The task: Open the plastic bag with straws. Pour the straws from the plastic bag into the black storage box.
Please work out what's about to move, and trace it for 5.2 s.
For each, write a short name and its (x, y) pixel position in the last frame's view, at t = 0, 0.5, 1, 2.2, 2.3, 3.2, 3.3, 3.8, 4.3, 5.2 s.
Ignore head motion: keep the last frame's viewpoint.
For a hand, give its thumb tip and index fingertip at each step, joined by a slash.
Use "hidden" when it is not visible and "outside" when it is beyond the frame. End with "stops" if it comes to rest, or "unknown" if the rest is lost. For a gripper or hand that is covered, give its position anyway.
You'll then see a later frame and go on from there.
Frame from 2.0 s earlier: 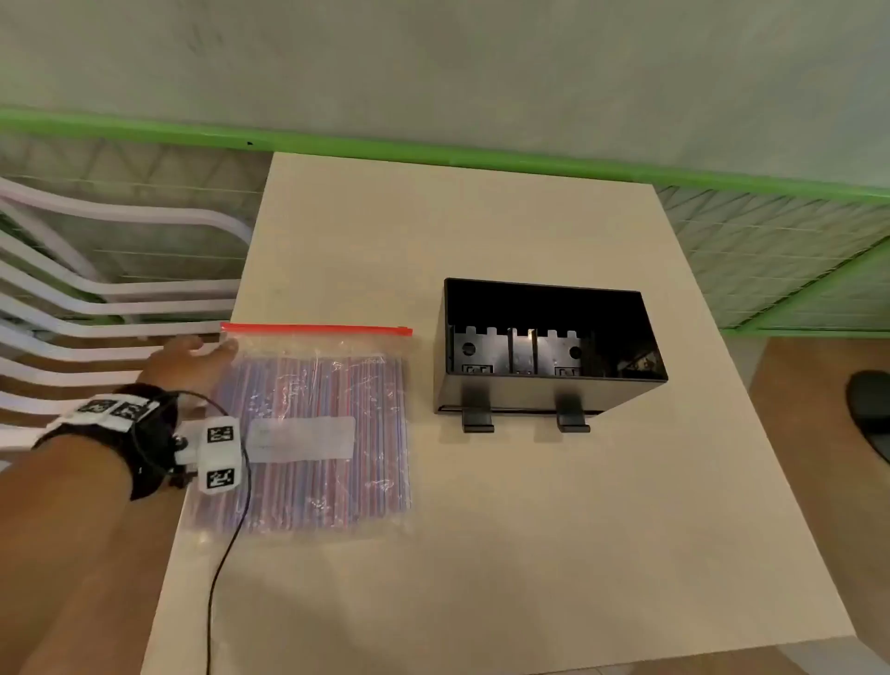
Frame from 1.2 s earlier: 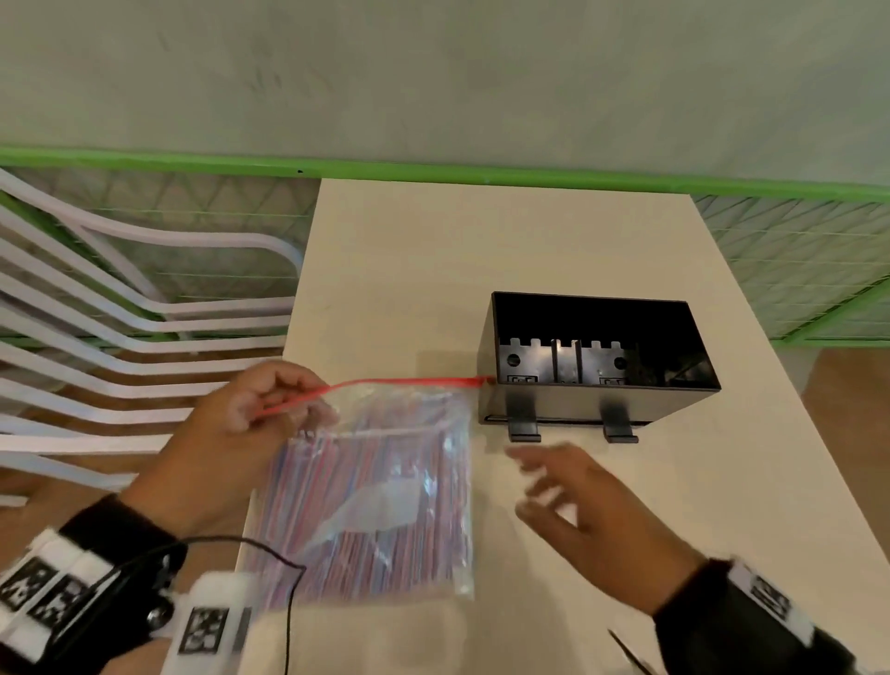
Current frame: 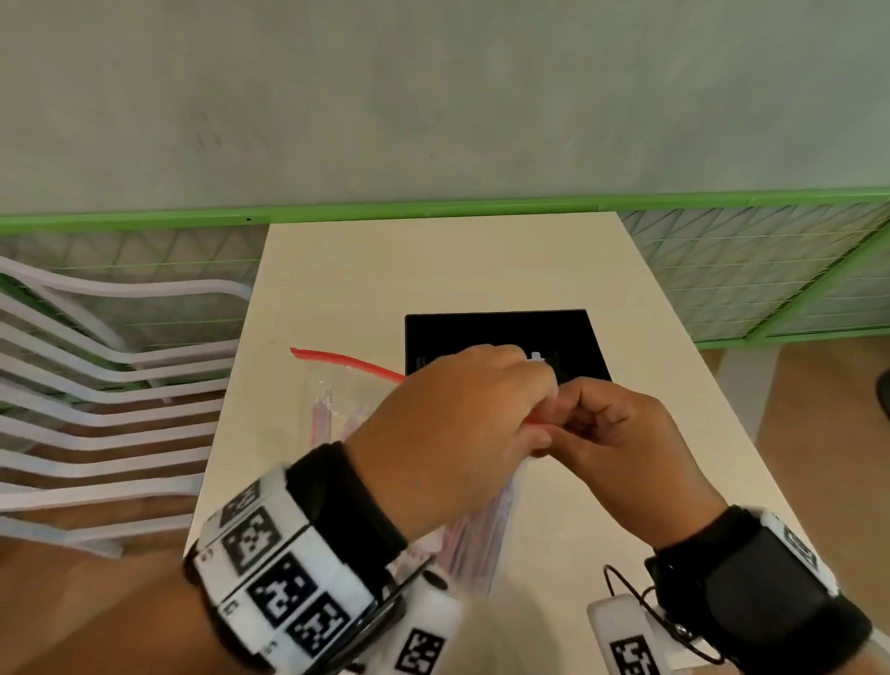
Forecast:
clear plastic bag with red zipper: (410, 480) (497, 503) (512, 497) (477, 535) (474, 534) (474, 581) (477, 592) (458, 593) (422, 624) (399, 595)
bundle of striped straws: (466, 536) (540, 514) (513, 509) (481, 544) (477, 543) (478, 581) (482, 591) (461, 585) (429, 594) (411, 542)
left hand: (556, 431)/(544, 418) (576, 419)/(560, 439) (417, 441)/(417, 454) (418, 459)/(383, 504) (420, 466)/(379, 510) (470, 590)/(443, 518) (471, 585)/(444, 533) (426, 521)/(441, 499) (387, 563)/(404, 536) (378, 527)/(400, 506)
right hand: (524, 436)/(531, 428) (608, 438)/(612, 440) (668, 427)/(656, 425) (541, 430)/(585, 480) (547, 444)/(548, 461) (504, 543)/(496, 431) (502, 555)/(497, 446) (493, 567)/(476, 439) (444, 607)/(431, 467) (414, 504)/(394, 469)

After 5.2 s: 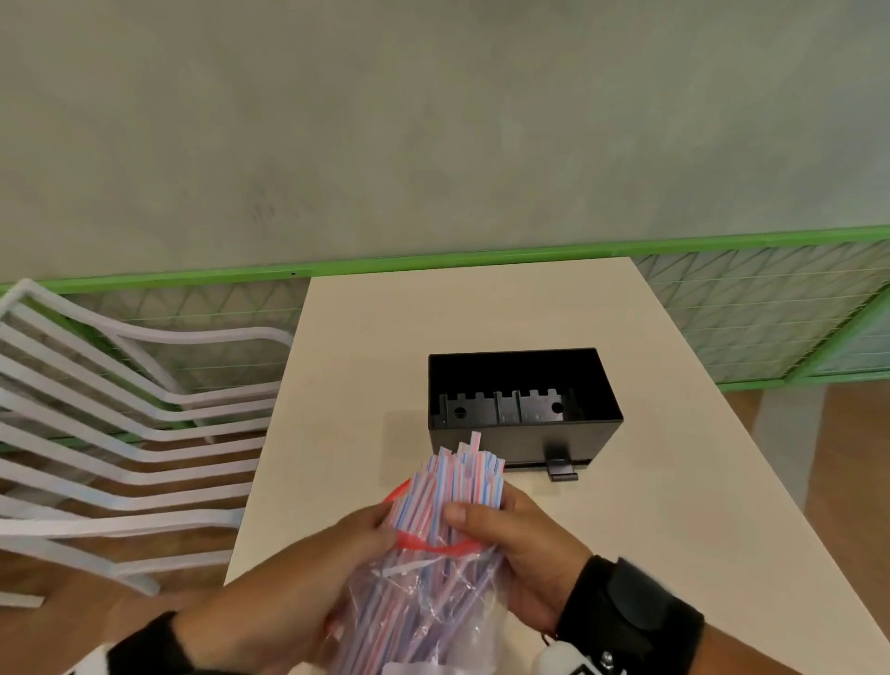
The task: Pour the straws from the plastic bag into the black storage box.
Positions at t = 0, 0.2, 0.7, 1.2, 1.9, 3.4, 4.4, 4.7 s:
clear plastic bag with red zipper: (420, 605) (415, 568) (426, 399) (442, 390) (474, 397) (477, 419) (468, 422) (471, 425)
bundle of striped straws: (431, 557) (422, 522) (445, 385) (454, 384) (483, 386) (492, 396) stops
left hand: (402, 541)/(423, 526) (428, 481)/(440, 475) (471, 340)/(477, 338) (496, 357)/(486, 363) (526, 357)/(487, 371) (505, 365)/(511, 370) (494, 362)/(506, 371) (500, 364)/(502, 376)
right hand: (434, 518)/(417, 490) (456, 438)/(417, 449) (498, 347)/(456, 350) (544, 357)/(486, 348) (536, 374)/(521, 378) (550, 394)/(555, 407) (531, 394)/(529, 391) (540, 396)/(548, 403)

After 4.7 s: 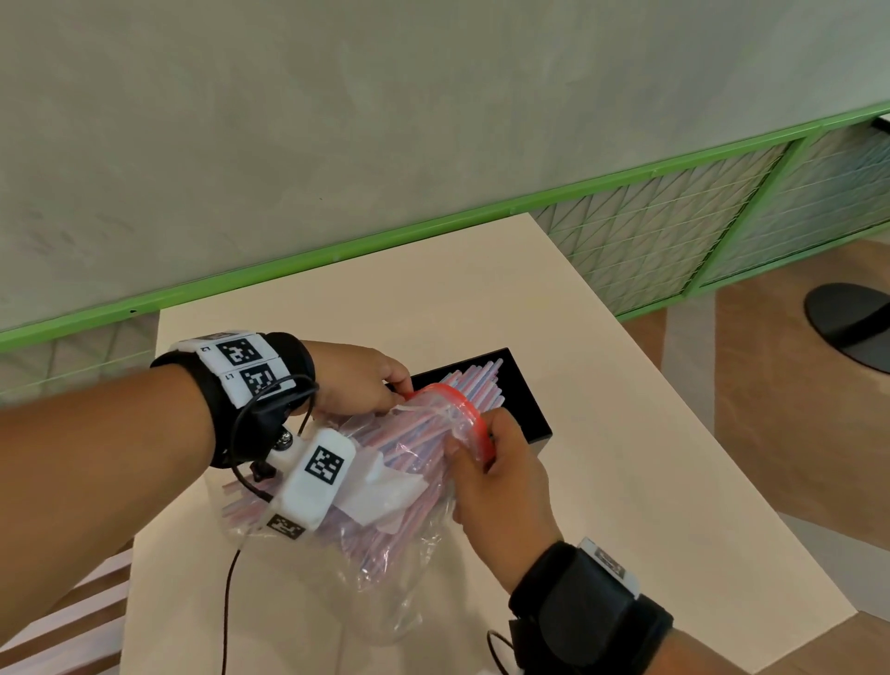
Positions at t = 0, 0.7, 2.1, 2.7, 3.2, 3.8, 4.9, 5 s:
clear plastic bag with red zipper: (375, 498) (384, 493) (362, 490) (353, 489) (359, 494) (356, 501) (366, 485) (365, 481)
bundle of striped straws: (389, 457) (411, 445) (405, 445) (405, 441) (413, 437) (421, 429) stops
left hand: (400, 401)/(406, 413) (443, 409)/(417, 411) (327, 378)/(334, 382) (229, 424)/(250, 418) (305, 491)/(296, 466) (298, 483)/(315, 486) (307, 463)/(317, 456) (313, 460)/(319, 460)
right hand: (451, 440)/(461, 452) (443, 438)/(455, 435) (391, 467)/(439, 438) (378, 451)/(423, 432) (421, 444)/(422, 447) (411, 455)/(399, 464) (438, 456)/(410, 410) (423, 464)/(406, 428)

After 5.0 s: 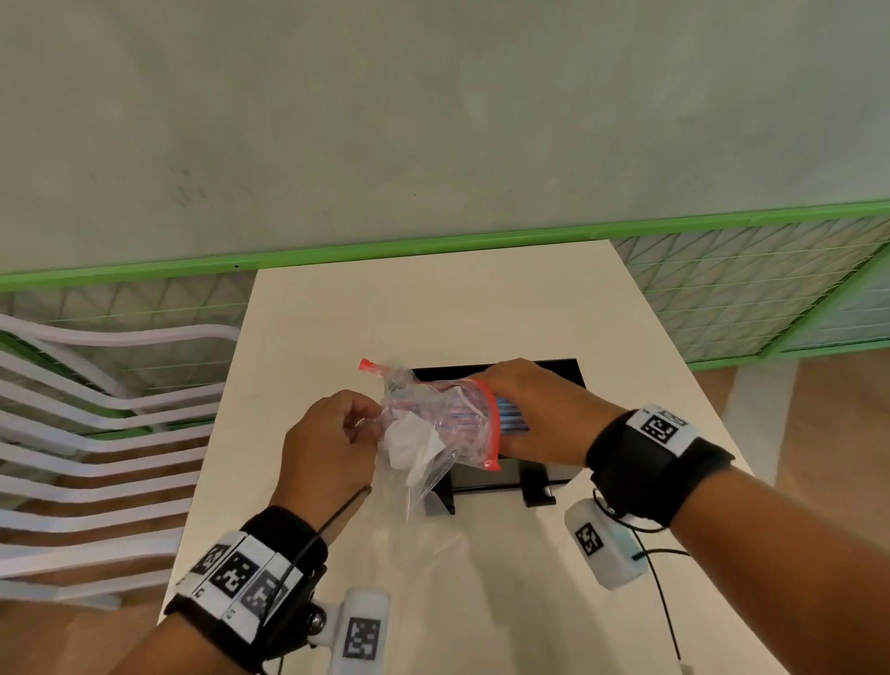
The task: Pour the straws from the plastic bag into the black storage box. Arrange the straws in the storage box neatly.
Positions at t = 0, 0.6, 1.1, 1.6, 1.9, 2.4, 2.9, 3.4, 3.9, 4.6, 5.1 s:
clear plastic bag with red zipper: (424, 445) (415, 459) (400, 453) (379, 443) (351, 444) (295, 462) (245, 549) (301, 626) (278, 524) stops
bundle of striped straws: (480, 416) (462, 426) (483, 425) (487, 426) (485, 425) (489, 428) (483, 432) stops
left hand: (377, 419)/(383, 420) (363, 427)/(380, 421) (336, 401)/(350, 395) (318, 372)/(338, 364) (307, 352)/(326, 347) (265, 359)/(269, 358) (133, 615)/(139, 593) (244, 574)/(250, 514) (281, 468)/(279, 419) (422, 378)/(410, 360) (425, 385)/(421, 367)
right hand: (474, 447)/(463, 412) (460, 464)/(463, 446) (489, 455)/(465, 416) (500, 460)/(472, 377) (508, 456)/(484, 372) (527, 442)/(503, 369) (339, 578)/(345, 523) (371, 629)/(370, 557) (573, 520)/(558, 507) (513, 465)/(483, 379) (492, 466)/(453, 388)

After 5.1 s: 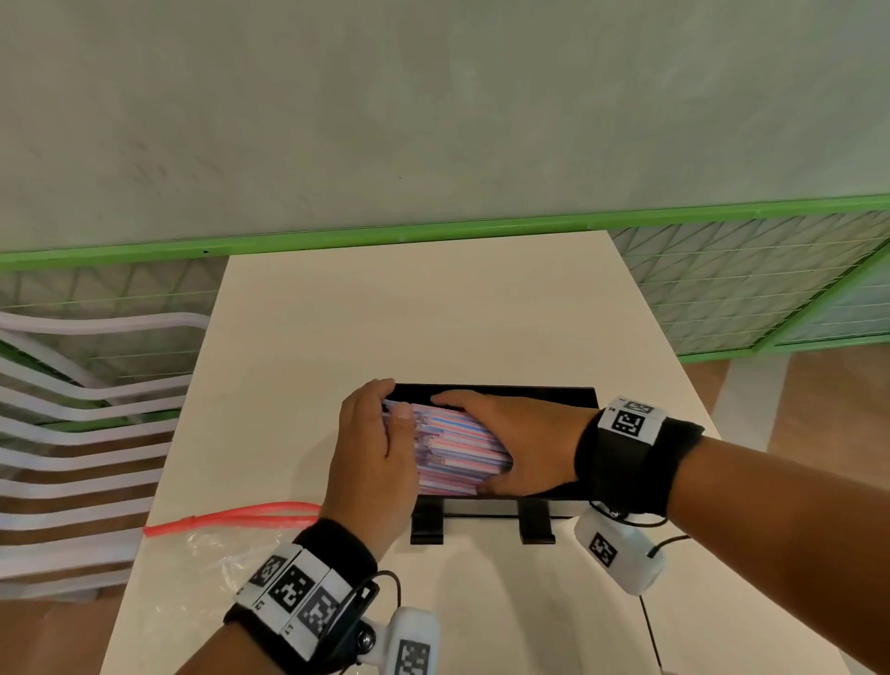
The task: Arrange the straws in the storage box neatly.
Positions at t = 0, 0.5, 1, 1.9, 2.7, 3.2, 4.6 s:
bundle of striped straws: (462, 448) (468, 451) (477, 456) (483, 468) (492, 467) (488, 463) (483, 466)
left hand: (398, 401)/(396, 378) (405, 402)/(406, 379) (442, 439)/(417, 372) (455, 472)/(435, 432) (451, 496)/(439, 461) (447, 491)/(439, 481) (447, 476)/(429, 468)
right hand: (471, 490)/(431, 401) (474, 492)/(431, 430) (463, 497)/(440, 468) (469, 497)/(450, 491) (492, 492)/(446, 439) (512, 462)/(461, 427) (538, 476)/(514, 445)

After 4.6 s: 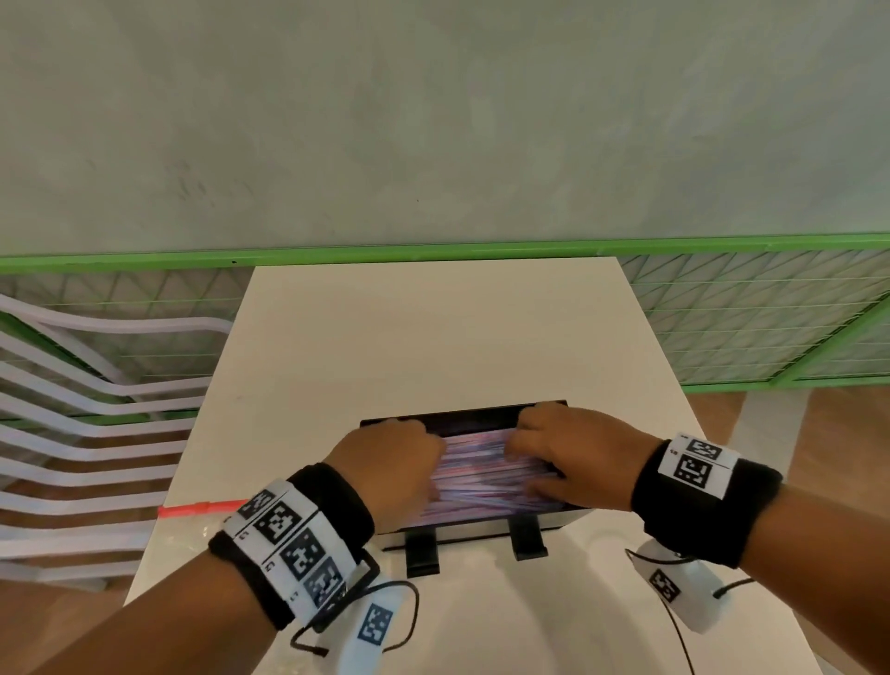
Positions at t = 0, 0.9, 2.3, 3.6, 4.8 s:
left hand: (440, 482)/(424, 473) (442, 476)/(434, 471) (382, 431)/(386, 409) (440, 417)/(424, 437) (423, 448)/(428, 422)
right hand: (528, 489)/(507, 457) (509, 475)/(495, 445) (542, 462)/(541, 429) (529, 527)/(520, 439) (521, 460)/(514, 417)

